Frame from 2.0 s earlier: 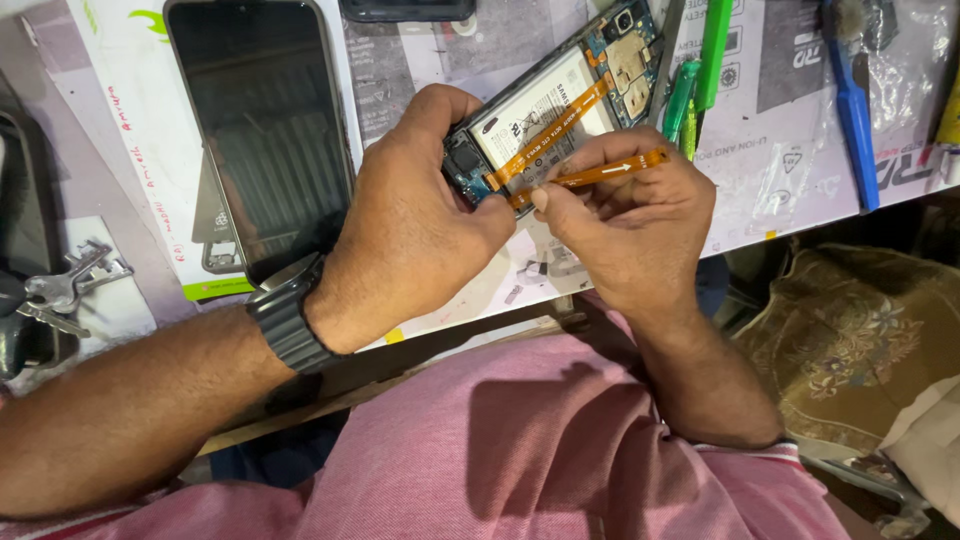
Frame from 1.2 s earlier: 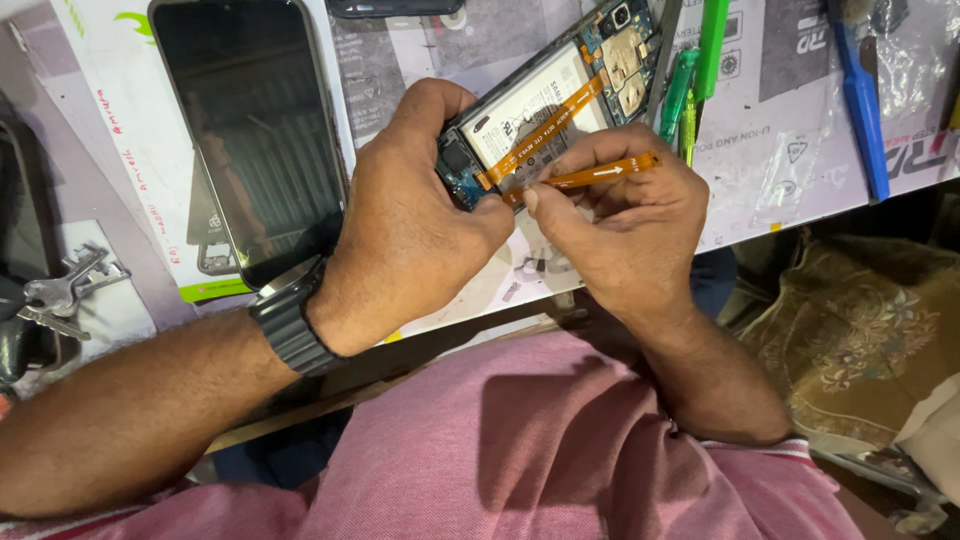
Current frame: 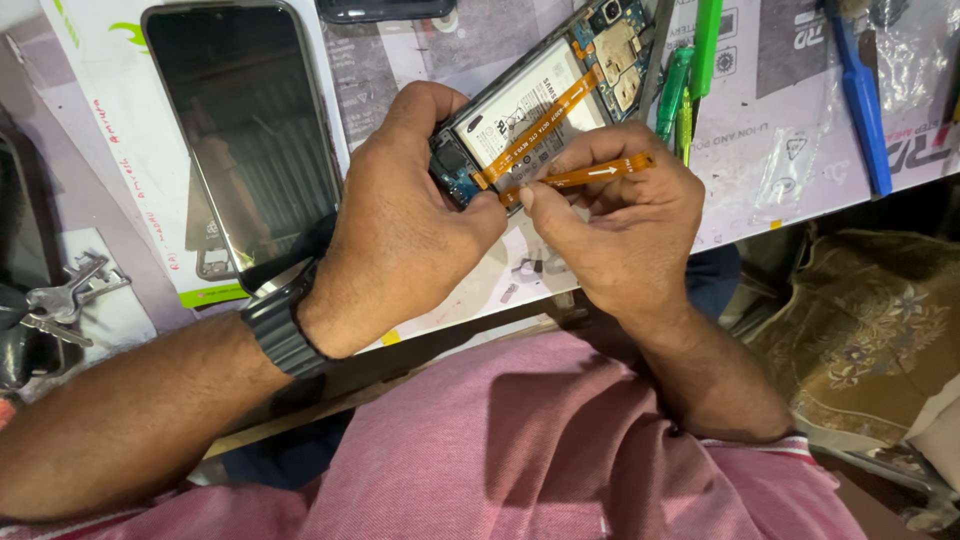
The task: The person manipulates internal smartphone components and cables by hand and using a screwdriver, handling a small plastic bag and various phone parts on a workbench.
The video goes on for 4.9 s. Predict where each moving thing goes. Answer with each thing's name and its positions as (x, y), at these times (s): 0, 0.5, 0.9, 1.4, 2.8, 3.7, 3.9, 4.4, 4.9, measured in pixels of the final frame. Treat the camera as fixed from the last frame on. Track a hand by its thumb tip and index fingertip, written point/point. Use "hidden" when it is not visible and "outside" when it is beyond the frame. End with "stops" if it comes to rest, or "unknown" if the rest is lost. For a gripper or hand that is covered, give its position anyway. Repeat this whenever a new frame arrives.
orange flex cable: (578, 177) (578, 175) (575, 178) (573, 177) (571, 179) (570, 181) (569, 180) (571, 182) (550, 145)
right hand: (534, 190)/(562, 158) (535, 190)/(566, 155) (530, 189)/(565, 155) (531, 189)/(562, 154) (530, 190)/(560, 158) (528, 191)/(557, 160) (529, 193)/(556, 161) (529, 194)/(559, 166) (550, 227)/(595, 178)

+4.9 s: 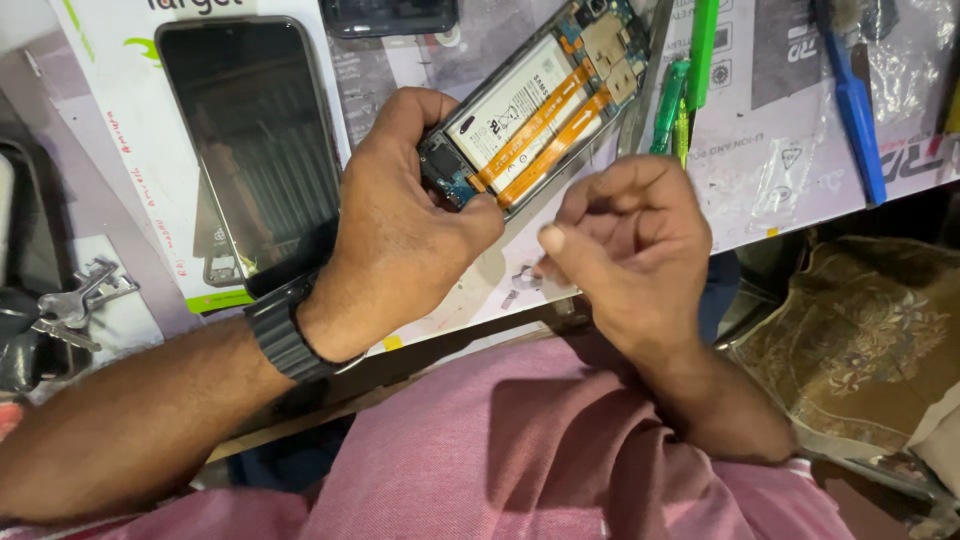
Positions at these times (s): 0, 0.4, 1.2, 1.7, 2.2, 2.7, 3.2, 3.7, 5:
opened smartphone with exposed battery: (534, 102) (543, 88) (553, 101) (566, 98) (574, 94) (582, 90) (591, 97) (526, 119) (540, 163)
orange flex cable: (555, 150) (559, 131) (572, 143) (574, 149) (588, 131) (597, 126) (605, 130) (543, 158) (533, 223)
left hand: (489, 195)/(469, 128) (488, 187)/(471, 128) (507, 204)/(474, 135) (505, 207)/(472, 144) (484, 194)/(474, 141) (512, 182)/(504, 127) (520, 189)/(504, 136) (523, 176)/(512, 100) (534, 183)/(515, 115)
right hand: (556, 229)/(599, 182) (516, 234)/(523, 205) (521, 224)/(523, 189) (519, 225)/(522, 193) (537, 213)/(537, 179) (546, 220)/(542, 180) (546, 209)/(539, 170) (523, 225)/(530, 200) (562, 197)/(568, 157)

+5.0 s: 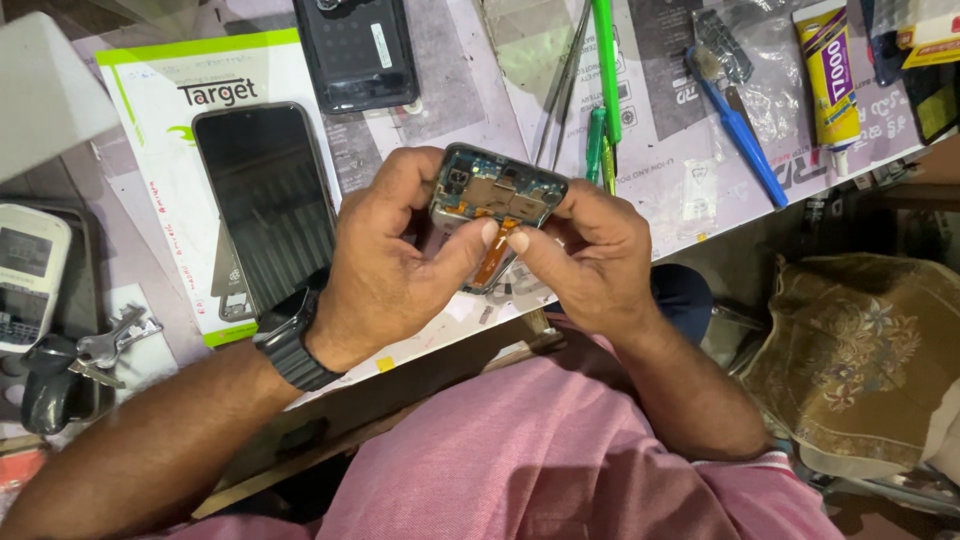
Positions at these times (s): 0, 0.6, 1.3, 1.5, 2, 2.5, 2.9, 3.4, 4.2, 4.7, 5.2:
opened smartphone with exposed battery: (492, 210) (487, 227) (484, 231) (484, 231) (484, 239) (488, 225) (500, 221) (500, 224) (499, 225) (497, 223) (484, 227)
orange flex cable: (494, 258) hidden hidden hidden hidden (495, 259) (506, 265) (515, 260) (514, 261) (508, 261) (498, 265)
left hand: (487, 225)/(465, 176) (497, 238)/(462, 178) (496, 243)/(466, 185) (497, 242)/(465, 179) (493, 249)/(467, 197) (480, 237)/(470, 168) (478, 233)/(485, 154) (452, 196)/(480, 172) (463, 193)/(482, 180) (485, 216)/(479, 179) (479, 218)/(481, 203)
right hand: (516, 236)/(516, 204) (512, 244)/(514, 215) (512, 245)/(514, 222) (512, 246)/(512, 220) (511, 251)/(516, 238) (511, 233)/(509, 213) (524, 217)/(515, 197) (539, 214)/(529, 184) (535, 213)/(530, 196) (525, 217)/(520, 194) (511, 228)/(504, 200)

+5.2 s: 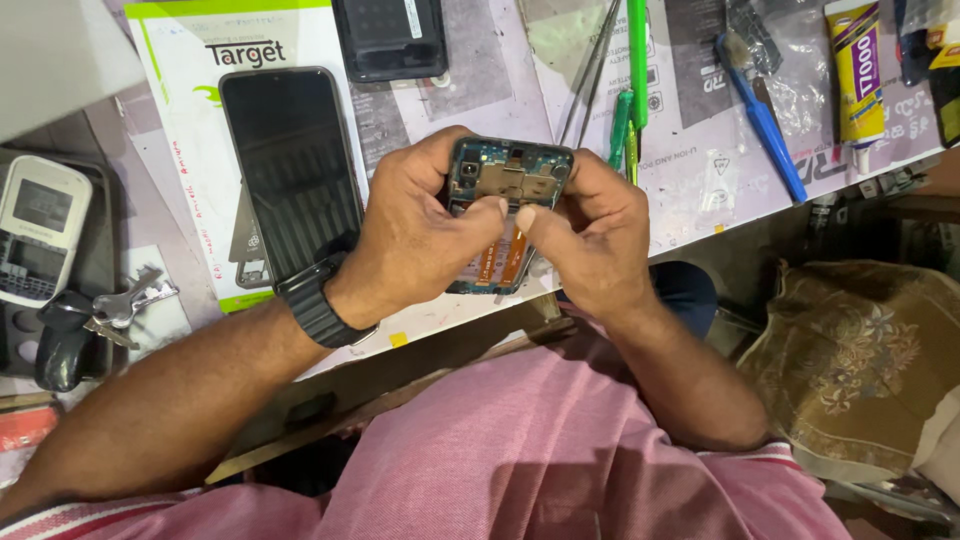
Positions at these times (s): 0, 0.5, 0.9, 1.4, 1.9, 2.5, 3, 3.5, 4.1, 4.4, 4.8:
opened smartphone with exposed battery: (502, 213) (498, 211) (494, 214) (501, 209) (524, 148) (526, 128) (536, 122) (561, 110) (569, 157) (550, 182) (536, 196)
orange flex cable: (514, 252) (511, 250) (511, 246) (516, 247) (547, 168) (548, 150) (558, 145) (577, 142) (572, 206) (557, 226) (545, 236)
left hand: (498, 203)/(501, 188) (501, 201)/(507, 184) (498, 203)/(501, 187) (497, 197)/(500, 182) (518, 206)/(519, 178) (500, 211)/(506, 163) (502, 215)/(503, 160) (514, 196)/(525, 152) (536, 222)/(534, 178) (521, 191)/(524, 159) (513, 183)/(513, 179)
right hand: (529, 215)/(524, 187) (525, 203)/(521, 188) (531, 208)/(523, 185) (529, 206)/(521, 185) (536, 207)/(539, 183) (521, 222)/(530, 161) (528, 226)/(537, 162) (551, 202)/(561, 152) (568, 164)/(586, 114) (554, 172)/(564, 135) (537, 165)/(564, 136)

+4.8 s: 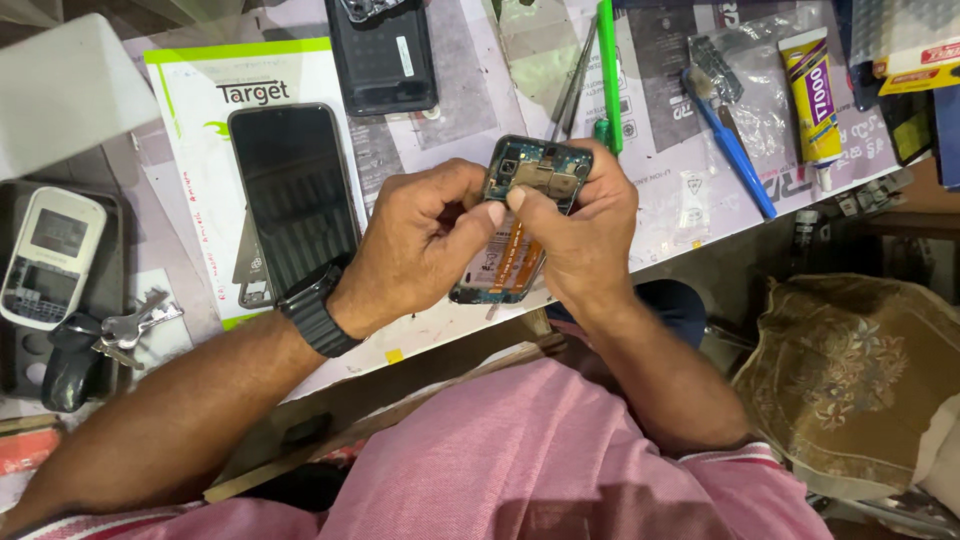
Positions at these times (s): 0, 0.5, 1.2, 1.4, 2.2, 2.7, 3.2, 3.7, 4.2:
opened smartphone with exposed battery: (519, 218) (511, 208) (501, 216) (498, 220) (507, 226) (504, 224) (500, 217) (498, 216) (500, 205)
orange flex cable: (530, 255) (520, 244) (517, 250) (514, 256) (520, 263) (518, 253) (516, 245) (514, 244) (516, 233)
left hand: (496, 207)/(496, 204) (485, 194)/(486, 191) (486, 204)/(483, 192) (490, 200)/(484, 193) (482, 225)/(495, 191) (485, 224)/(488, 195) (484, 216)/(485, 189) (482, 213)/(486, 184) (478, 206)/(484, 169)
right hand: (519, 190)/(542, 163) (506, 183)/(524, 164) (525, 201)/(524, 161) (512, 208)/(515, 172) (512, 208)/(521, 175) (517, 205)/(522, 177) (545, 212)/(533, 166) (537, 201)/(522, 167) (522, 215)/(519, 151)

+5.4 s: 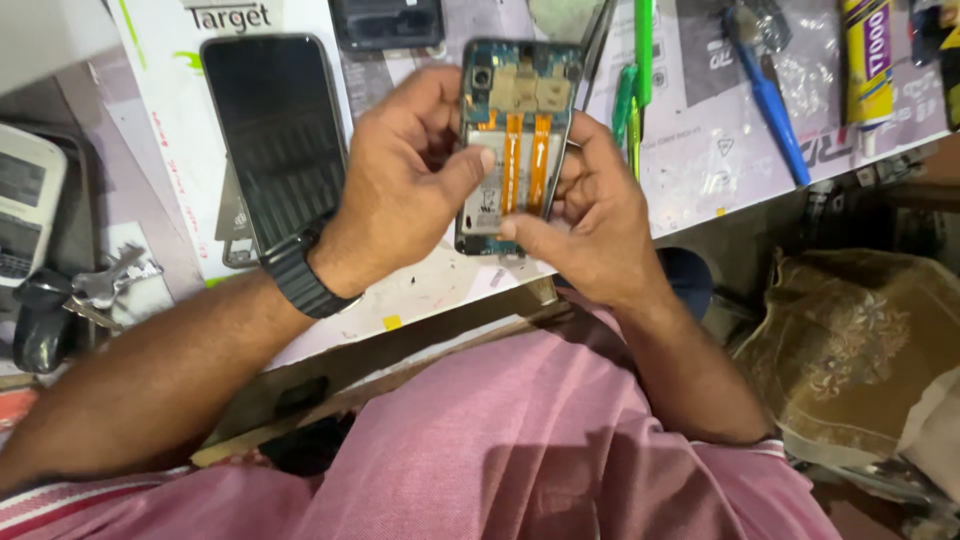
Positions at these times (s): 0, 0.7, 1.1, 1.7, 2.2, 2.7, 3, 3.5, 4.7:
opened smartphone with exposed battery: (518, 145) (535, 162) (534, 169) (531, 185) (563, 150) (517, 128) (532, 138) (530, 142) (515, 134)
orange flex cable: (537, 168) (546, 208) (546, 213) (548, 220) (571, 187) (536, 163) (543, 176) (548, 178) (534, 170)
left hand: (489, 149)/(495, 95) (508, 170)/(515, 111) (500, 158)/(511, 132) (501, 149)/(503, 166) (550, 198)/(552, 105) (491, 125)/(503, 81) (500, 140)/(515, 89) (507, 148)/(508, 95) (491, 132)/(496, 83)
right hand: (508, 222)/(543, 106) (532, 138)/(553, 100) (528, 154)/(555, 100) (538, 163)/(547, 104) (564, 132)/(573, 81) (552, 205)/(532, 137) (602, 152)/(567, 130) (591, 146)/(565, 122) (567, 160)/(548, 146)

